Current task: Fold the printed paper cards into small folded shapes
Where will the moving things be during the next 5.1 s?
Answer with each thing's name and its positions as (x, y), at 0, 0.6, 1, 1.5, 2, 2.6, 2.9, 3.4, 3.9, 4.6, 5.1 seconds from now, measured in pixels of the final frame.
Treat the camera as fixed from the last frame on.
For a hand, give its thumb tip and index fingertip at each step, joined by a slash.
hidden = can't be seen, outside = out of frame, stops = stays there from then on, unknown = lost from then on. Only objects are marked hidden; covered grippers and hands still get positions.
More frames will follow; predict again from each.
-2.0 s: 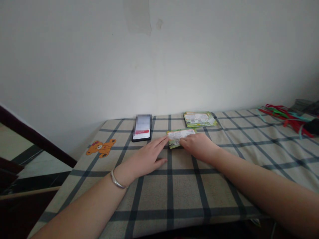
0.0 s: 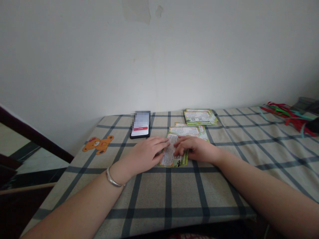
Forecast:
left hand: (164, 154)/(171, 146) (164, 155)/(170, 149) (166, 154)/(167, 150) (169, 158)/(171, 141) (170, 161)/(173, 144) (169, 156)/(171, 148) (168, 154)/(168, 144) (166, 155)/(161, 145) (167, 153)/(163, 148) (166, 152)/(159, 155) (165, 148)/(159, 152)
right hand: (185, 153)/(181, 158) (183, 155)/(182, 155) (183, 156)/(182, 156) (182, 148)/(185, 149) (183, 143)/(184, 143) (182, 146)/(182, 148) (182, 146)/(182, 147) (183, 145)/(182, 145) (182, 146)/(182, 146) (178, 149)/(176, 137) (180, 148)/(179, 141)

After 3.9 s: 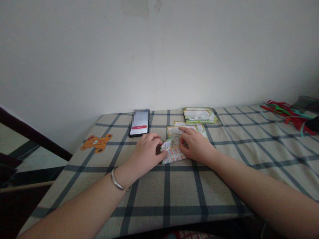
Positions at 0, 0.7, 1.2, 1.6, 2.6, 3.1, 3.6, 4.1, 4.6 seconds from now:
printed paper card with green border and orange-patterned back: (173, 151) (173, 150) (173, 149) (174, 149) (173, 145) stops
left hand: (166, 152)/(163, 146) (165, 150)/(159, 153) (164, 147)/(159, 150) (165, 146)/(160, 151) (160, 141)/(162, 136) (160, 139)/(162, 135) stops
right hand: (182, 145)/(182, 145) (177, 148)/(176, 136) (179, 146)/(179, 140) (180, 143)/(182, 144) (179, 142)/(179, 138) (179, 140)/(181, 135) stops

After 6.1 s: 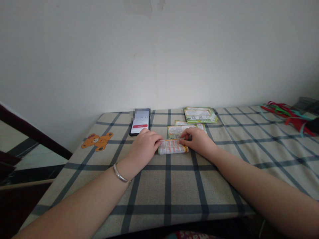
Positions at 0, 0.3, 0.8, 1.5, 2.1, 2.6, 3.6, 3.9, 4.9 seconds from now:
left hand: (162, 142)/(162, 142) (162, 142)/(162, 140) (162, 143)/(164, 145) (169, 154)/(164, 147) (170, 153)/(163, 148) (171, 155)/(163, 147) (161, 156)/(166, 145) (161, 157)/(166, 145) (166, 156)/(162, 147)
right hand: (181, 141)/(183, 140) (180, 141)/(180, 138) (179, 143)/(175, 144) (175, 152)/(176, 145) (172, 155)/(177, 145) (174, 155)/(177, 144) (182, 155)/(178, 142) (185, 155)/(180, 140) (180, 155)/(174, 148)

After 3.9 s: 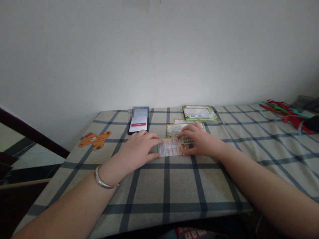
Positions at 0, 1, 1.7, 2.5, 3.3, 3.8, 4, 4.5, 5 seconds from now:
printed paper card with green border and orange-patterned back: (172, 147) (170, 147) (170, 145) (170, 143) (171, 142) (172, 141) (172, 140) (165, 139) (170, 140)
left hand: (159, 155)/(164, 143) (164, 154)/(160, 145) (168, 155)/(166, 149) (169, 147)/(169, 149) (167, 146)/(167, 150) (163, 143)/(165, 145) (162, 141)/(164, 142) (159, 139)/(160, 141) (162, 141)/(165, 142)
right hand: (183, 154)/(179, 139) (178, 154)/(172, 147) (179, 151)/(178, 151) (177, 147)/(174, 147) (178, 147)/(176, 148) (183, 143)/(181, 144) (185, 141)/(183, 141) (186, 138)/(185, 137) (179, 142)/(177, 143)

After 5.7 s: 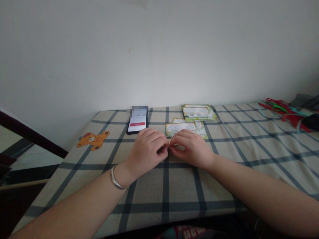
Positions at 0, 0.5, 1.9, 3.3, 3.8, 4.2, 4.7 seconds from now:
left hand: (164, 146)/(165, 148) (160, 144)/(162, 146) (159, 140)/(161, 140) (163, 143)/(168, 139) (164, 144)/(169, 144) (167, 147)/(169, 139) (166, 145)/(169, 140)
right hand: (172, 147)/(171, 148) (177, 145)/(175, 147) (182, 143)/(180, 144) (174, 150)/(174, 145) (172, 146)/(174, 146) stops

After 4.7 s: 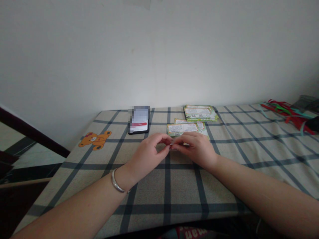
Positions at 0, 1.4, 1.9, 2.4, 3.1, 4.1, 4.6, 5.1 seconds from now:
left hand: (168, 146)/(172, 141) (161, 144)/(165, 140) (164, 144)/(165, 143) (167, 144)/(168, 145) (165, 143)/(165, 145) (167, 142)/(164, 141) (167, 143)/(166, 135) (165, 141)/(166, 137)
right hand: (172, 146)/(175, 146) (179, 158)/(178, 156) (178, 146)/(179, 145) (178, 144)/(180, 145) (177, 144)/(179, 139) (178, 140)/(185, 141) (179, 139)/(183, 138) (178, 146)/(173, 141)

